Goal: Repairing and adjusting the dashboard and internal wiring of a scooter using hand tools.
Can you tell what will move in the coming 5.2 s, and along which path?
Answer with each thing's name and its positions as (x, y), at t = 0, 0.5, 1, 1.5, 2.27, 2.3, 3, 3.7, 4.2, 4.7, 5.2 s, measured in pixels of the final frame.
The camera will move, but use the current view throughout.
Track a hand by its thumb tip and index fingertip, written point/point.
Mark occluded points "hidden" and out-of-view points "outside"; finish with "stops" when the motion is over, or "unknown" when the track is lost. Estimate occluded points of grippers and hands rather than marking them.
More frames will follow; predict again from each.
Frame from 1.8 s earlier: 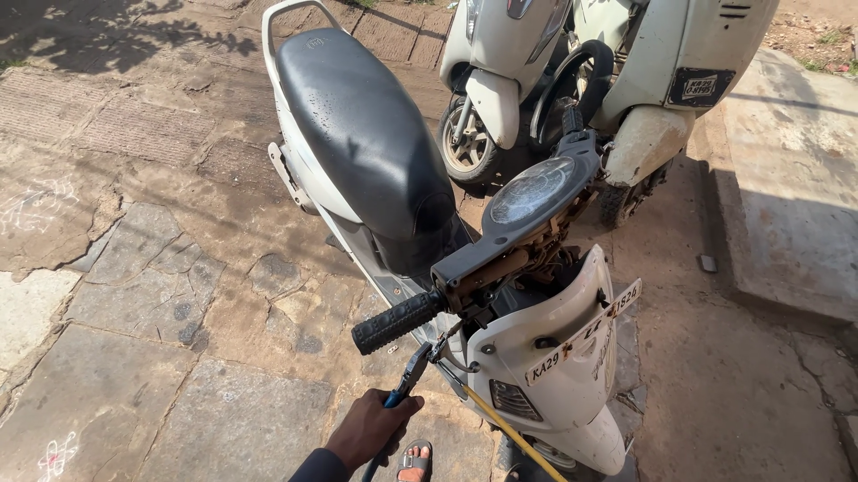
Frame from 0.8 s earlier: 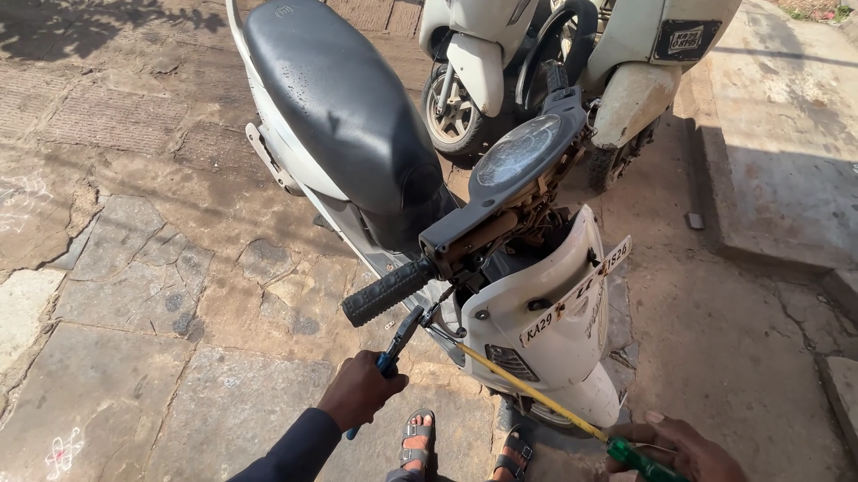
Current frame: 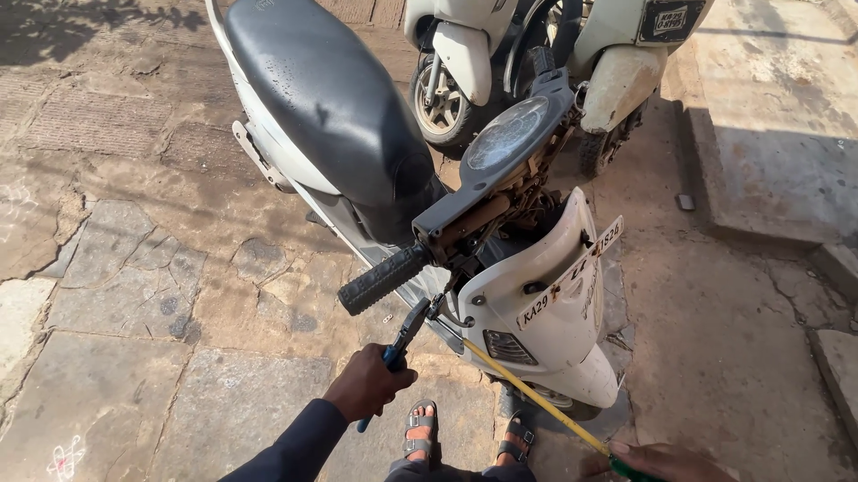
blue-handled pliers: (398, 347) (392, 338) (390, 342) (390, 341) (390, 338) (387, 337) (384, 336) (399, 349) (406, 353) (411, 358) (415, 358)
yellow screwdriver with green handle: (568, 423) (569, 399) (558, 395) (558, 401) (549, 404) (552, 404) (548, 402) (560, 414) (574, 397) (588, 401) (588, 395)
metal brake lever with cable: (448, 316) (440, 316) (440, 315) (438, 317) (432, 321) (431, 320) (433, 308) (450, 305) (453, 302) (460, 306) (466, 306)
left hand: (412, 375)/(392, 386) (399, 366)/(382, 372) (402, 376)/(384, 380) (403, 373)/(385, 377) (398, 369)/(380, 370) (397, 369)/(379, 369) (391, 372)/(375, 372) (409, 381)/(395, 383) (436, 361)/(409, 394) (426, 389)/(407, 385) (448, 378)/(415, 395)
right hand: (629, 427)/(619, 451) (608, 442)/(606, 411) (606, 424)/(595, 437) (606, 424)/(600, 438) (592, 427)/(587, 449) (588, 434)/(585, 457) (581, 442)/(588, 475) (601, 455)/(596, 466) (651, 404)/(624, 420) (624, 430)/(617, 438) (659, 394)/(636, 408)

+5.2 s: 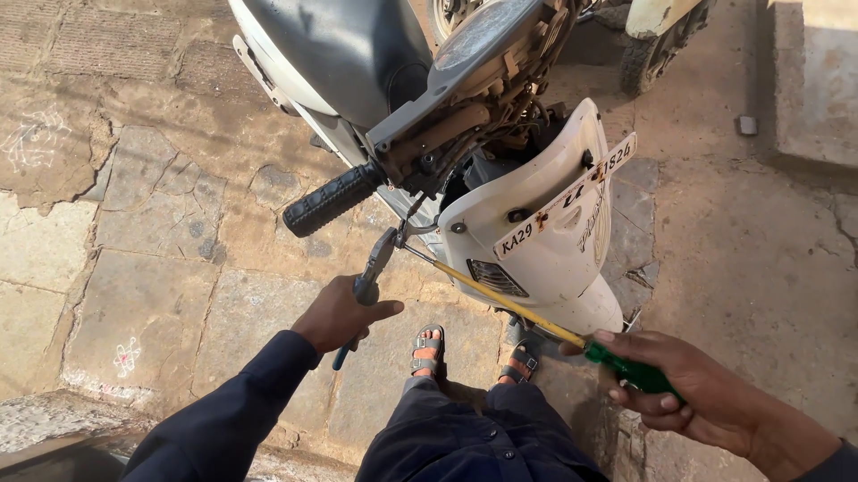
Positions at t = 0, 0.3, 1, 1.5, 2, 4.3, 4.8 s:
yellow screwdriver with green handle: (544, 324) (538, 326) (532, 316) (526, 291) (541, 302) (437, 195) (433, 192)
metal brake lever with cable: (425, 228) (422, 224) (418, 224) (414, 226) (421, 224) (389, 218) (387, 219)
left hand: (400, 300)/(367, 315) (376, 312)/(359, 309) (388, 300)/(369, 303) (382, 306)/(364, 309) (369, 271)/(386, 286) unknown
right hand: (619, 326)/(595, 339) (576, 359)/(575, 356) (568, 332)/(565, 357) (580, 331)/(580, 296) (593, 306)/(595, 332) (388, 229)/(402, 220) (370, 227)/(391, 215)

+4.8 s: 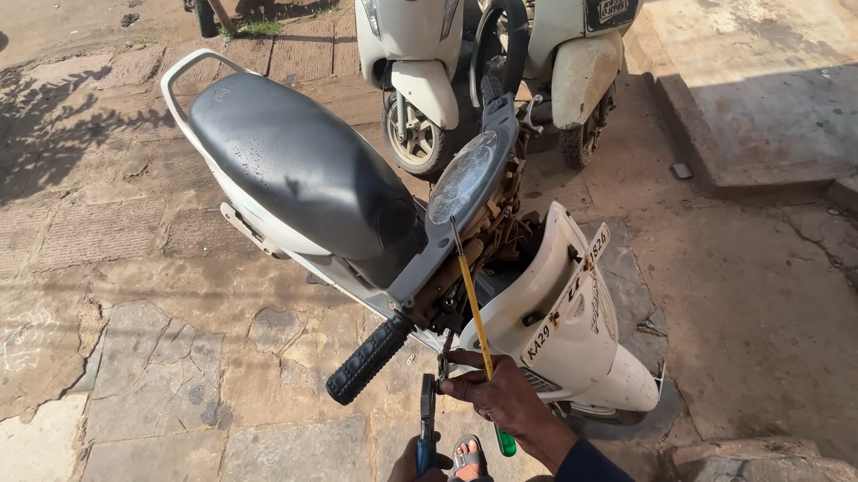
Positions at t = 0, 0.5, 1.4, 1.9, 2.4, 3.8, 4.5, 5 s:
blue-handled pliers: (426, 428) (423, 426) (420, 431) (414, 428) (412, 424) (409, 420) (448, 440) (541, 390)
yellow screwdriver with green handle: (481, 335) (477, 331) (482, 350) (591, 459) (604, 479) (603, 449) (697, 446) (745, 429)
metal brake lever with cable: (444, 368) (439, 365) (443, 370) (447, 362) (452, 368) (465, 365) (475, 356) (545, 300)
left hand: (434, 470)/(431, 436) (425, 468)/(427, 443) (453, 447)/(426, 469) (443, 438)/(420, 459) (441, 442)/(423, 463) (431, 462)/(414, 452) (475, 473)/(460, 474) (576, 414)/(555, 420)
right hand: (439, 386)/(445, 362) (434, 386)/(444, 364) (443, 386)/(458, 366) outside outside (654, 469)/(634, 454) (803, 474)/(767, 447) (830, 472)/(812, 443)

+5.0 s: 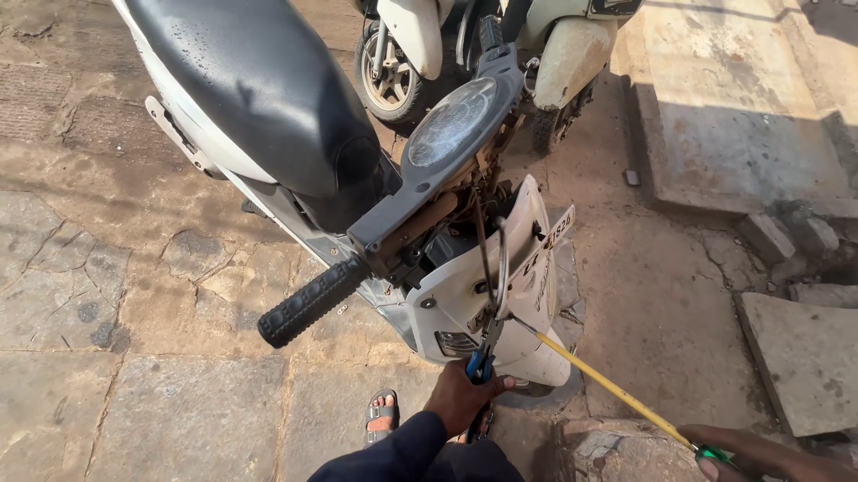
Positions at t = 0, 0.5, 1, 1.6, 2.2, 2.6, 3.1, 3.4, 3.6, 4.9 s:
blue-handled pliers: (483, 356) (499, 326) (519, 341) (516, 338) (514, 334) (512, 332) (508, 333) (512, 329) (512, 327) (510, 341)
yellow screwdriver with green handle: (646, 412) (641, 368) (696, 335) (673, 330) (690, 329) (668, 329) (676, 339) (675, 298) (686, 308) (707, 341)
metal brake lever with cable: (504, 268) (480, 238) (507, 247) (507, 236) (509, 235) (502, 234) (501, 235) (500, 234) (505, 229) (495, 247)
left hand: (512, 382)/(489, 386) (533, 333)/(523, 357) (549, 342)/(539, 365) (542, 340)/(538, 357) (542, 336)/(538, 351) (541, 338)/(538, 350) (534, 337)/(530, 350) (542, 336)/(537, 351) (540, 333)/(534, 351) (531, 323)/(523, 336)
right hand: (708, 455)/(696, 430) (713, 412)/(694, 387) (762, 340)/(752, 339) (728, 350)/(710, 340) (759, 367)/(751, 311) (723, 372)/(736, 360) (722, 345)/(734, 348) (789, 333)/(750, 301) (723, 347)/(730, 323) (763, 331)/(770, 326)

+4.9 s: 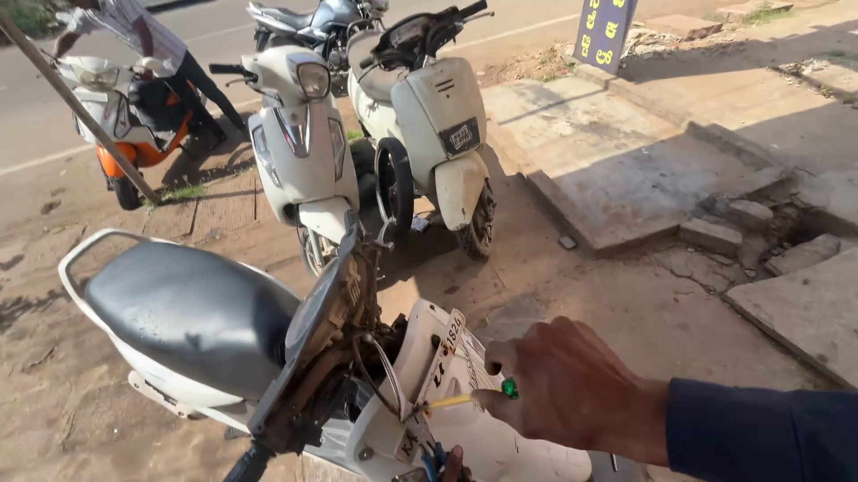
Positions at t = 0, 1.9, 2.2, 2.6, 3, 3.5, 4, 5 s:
yellow screwdriver with green handle: (464, 399) hidden hidden hidden (463, 334) (505, 372) (490, 368) (520, 369)
metal brake lever with cable: (391, 375) (389, 385) (393, 394) (394, 403) (387, 368) (390, 370) (387, 370) (400, 372)
left hand: (442, 431)/(445, 447) (457, 438)/(459, 454) (466, 447)/(470, 462) (468, 450)/(471, 467) (453, 434)/(459, 453) (454, 452)/(462, 475) (458, 449)/(465, 467) (465, 461)/(468, 481)

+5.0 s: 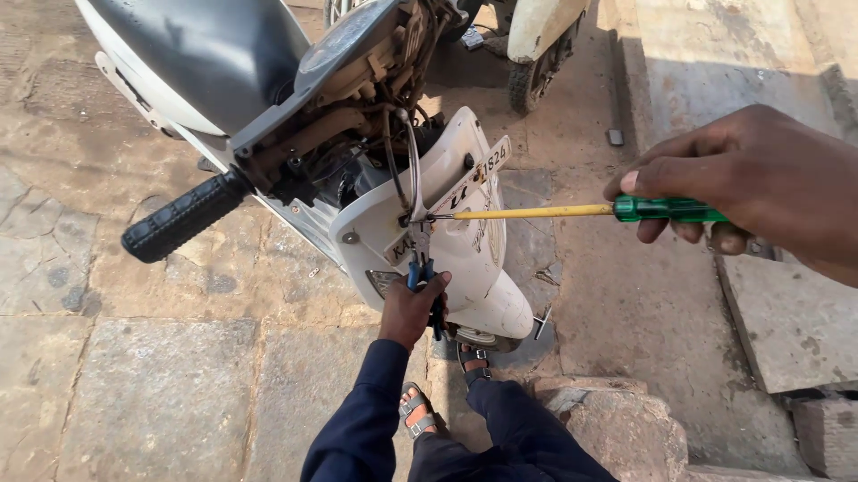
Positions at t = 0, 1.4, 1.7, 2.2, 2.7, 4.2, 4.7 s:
yellow screwdriver with green handle: (571, 210) (565, 225) (572, 211) (568, 226) (584, 238) (567, 189) (570, 232)
right hand: (636, 205)/(647, 203) (629, 267)/(624, 228) (630, 208)/(637, 187) (628, 256)/(631, 222) (635, 224)/(639, 250) (628, 194)/(640, 163) (620, 248)/(640, 233)

